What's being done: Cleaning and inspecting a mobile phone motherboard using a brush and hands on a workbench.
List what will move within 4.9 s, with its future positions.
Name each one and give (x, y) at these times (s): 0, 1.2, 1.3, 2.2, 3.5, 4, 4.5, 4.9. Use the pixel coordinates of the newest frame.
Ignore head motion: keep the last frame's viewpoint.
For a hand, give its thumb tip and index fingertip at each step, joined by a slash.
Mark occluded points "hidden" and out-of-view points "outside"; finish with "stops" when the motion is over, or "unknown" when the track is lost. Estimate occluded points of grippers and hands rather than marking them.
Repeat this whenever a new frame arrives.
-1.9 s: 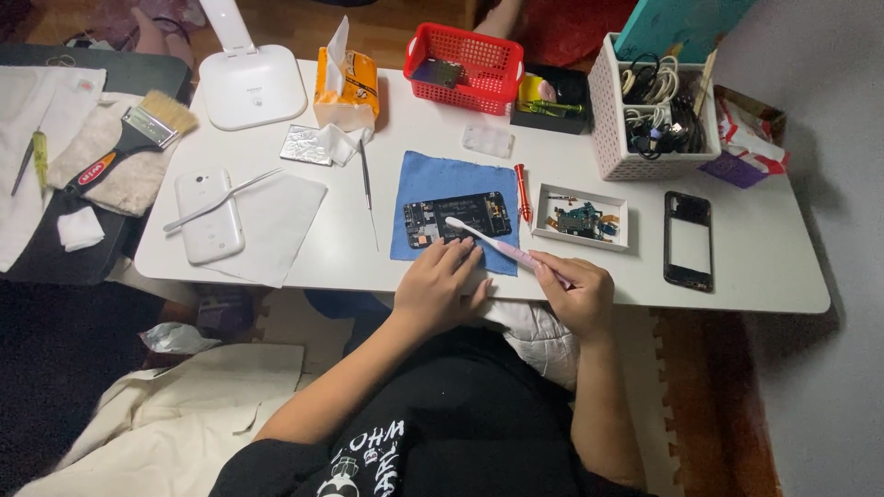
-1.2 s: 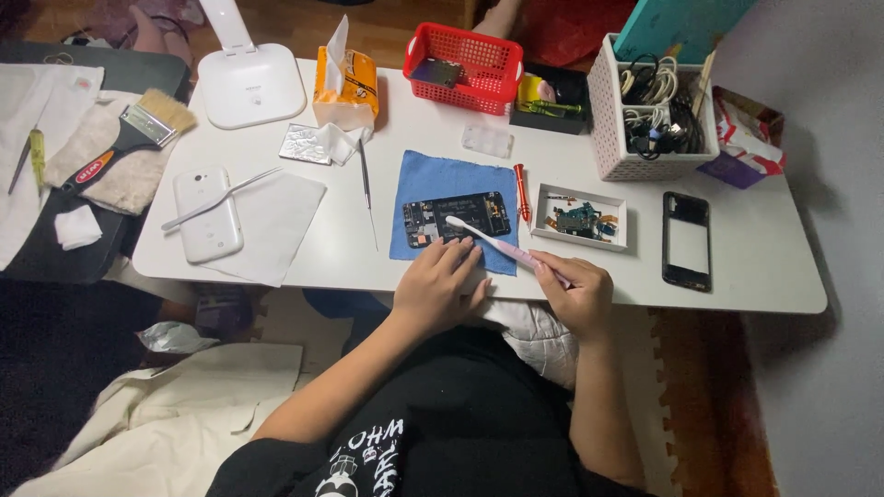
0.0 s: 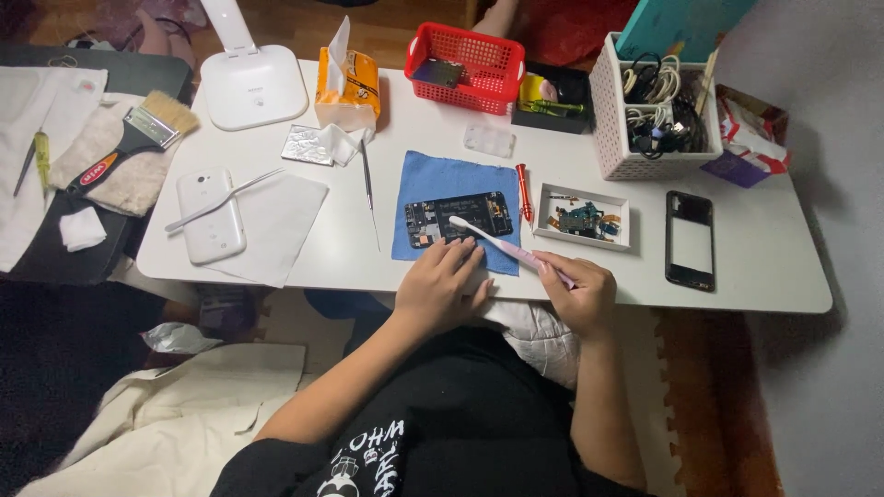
pink and white toothbrush: (512, 250) (512, 258) (516, 256) (512, 250) (508, 248) (491, 259) (501, 265) (539, 259)
right hand: (540, 264)/(533, 257) (539, 269)/(532, 265) (543, 270)/(536, 265) (535, 278)/(531, 262) (533, 278)/(529, 262) (519, 281)/(513, 270) (526, 288)/(521, 277) (566, 283)/(560, 269)

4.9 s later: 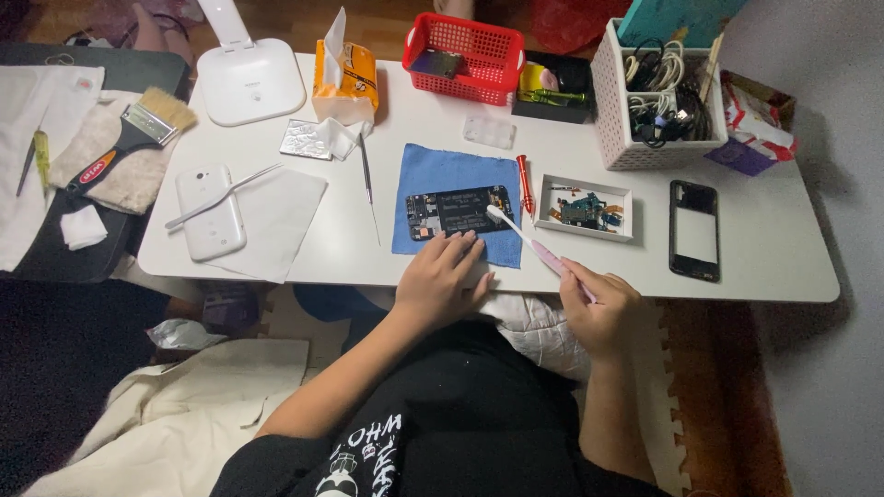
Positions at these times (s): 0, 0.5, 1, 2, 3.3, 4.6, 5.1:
pink and white toothbrush: (540, 251) (466, 239) (246, 96) (205, 84) (215, 95) stops
green phone motherboard: (581, 210) (581, 210) (581, 210) (581, 210) (581, 210) (517, 190) (428, 203)
left hand: (491, 277)/(483, 246) (479, 265)/(476, 242) (297, 114)/(289, 93) (224, 103)/(226, 106) (419, 241)/(404, 205) (415, 239)/(405, 214) (406, 235)/(402, 210)
right hand: (567, 275)/(561, 261) (479, 308)/(480, 278) (475, 314)/(473, 276) (477, 308)/(465, 295) (565, 254)/(561, 241) (522, 182)/(525, 165) (443, 195)/(442, 179)

